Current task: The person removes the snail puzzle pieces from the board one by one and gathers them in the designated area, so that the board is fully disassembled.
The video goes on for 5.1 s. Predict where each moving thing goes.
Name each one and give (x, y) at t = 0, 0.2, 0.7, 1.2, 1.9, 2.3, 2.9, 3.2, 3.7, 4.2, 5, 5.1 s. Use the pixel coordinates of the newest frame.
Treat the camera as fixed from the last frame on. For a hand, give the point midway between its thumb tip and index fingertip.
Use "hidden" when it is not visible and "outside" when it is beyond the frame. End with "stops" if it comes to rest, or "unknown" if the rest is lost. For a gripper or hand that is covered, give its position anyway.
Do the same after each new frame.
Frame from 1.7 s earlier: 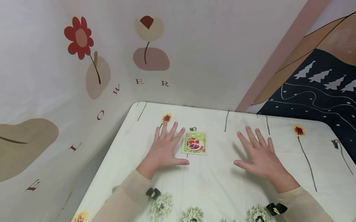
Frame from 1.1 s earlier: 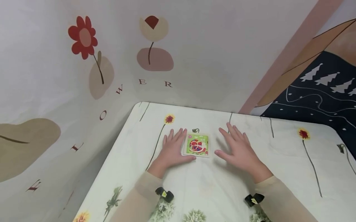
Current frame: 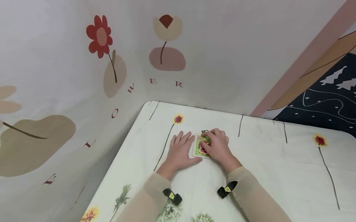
pink and green corner puzzle piece: (199, 138) (199, 138) (199, 138) (199, 138) (203, 138) (227, 140) stops
right hand: (196, 139) (196, 139) (196, 140) (196, 139) (200, 140) (223, 141) (227, 144) (227, 145) (215, 140) (204, 138) stops

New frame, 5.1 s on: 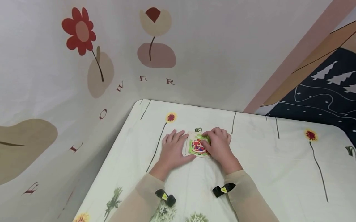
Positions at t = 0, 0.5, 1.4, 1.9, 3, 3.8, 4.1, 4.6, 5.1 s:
green edge puzzle piece: (200, 137) (200, 137) (200, 137) (200, 137) (220, 136) (233, 141) (233, 142) (236, 143) (236, 143)
right hand: (198, 138) (197, 138) (196, 137) (196, 138) (216, 135) (231, 141) (231, 141) (231, 142) (216, 140)

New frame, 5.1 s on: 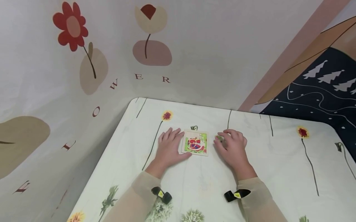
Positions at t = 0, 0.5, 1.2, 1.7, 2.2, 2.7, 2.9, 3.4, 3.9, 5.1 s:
green corner puzzle piece: (204, 136) (204, 136) (203, 136) (203, 136) (202, 136) (200, 137) (200, 137) (200, 137) (213, 136) (241, 141)
right hand: (212, 138) (197, 138) (199, 137) (199, 138) (198, 138) (195, 138) (194, 140) (195, 141) (209, 139) (238, 143)

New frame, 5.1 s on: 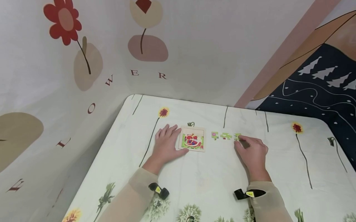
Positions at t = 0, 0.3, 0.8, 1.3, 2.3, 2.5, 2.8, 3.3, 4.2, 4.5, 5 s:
right hand: (234, 139) (234, 139) (234, 139) (221, 140) (184, 140) (182, 138) (182, 138) (182, 138) (182, 138) (183, 139) (189, 139)

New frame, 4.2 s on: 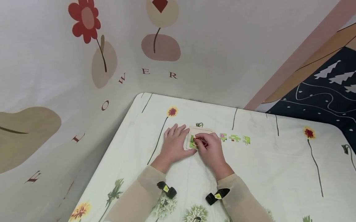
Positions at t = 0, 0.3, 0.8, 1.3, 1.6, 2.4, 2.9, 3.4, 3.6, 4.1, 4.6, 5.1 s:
green and red edge puzzle piece: (194, 139) (196, 139) (203, 138) (215, 141) (222, 143) (224, 144) stops
right hand: (191, 138) (191, 139) (197, 140) (210, 142) (217, 143) (221, 145) (222, 144) (210, 140) (204, 141) (194, 138) stops

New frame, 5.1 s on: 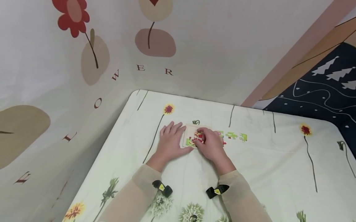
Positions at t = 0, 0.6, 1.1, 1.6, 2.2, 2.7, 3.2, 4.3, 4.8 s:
red patterned center puzzle piece: (199, 136) (198, 136) (198, 136) (212, 138) (234, 145) (232, 144) (231, 143) hidden (232, 144)
right hand: (191, 135) (190, 135) (191, 136) (206, 137) (228, 145) (227, 145) (227, 146) (213, 140) (198, 137)

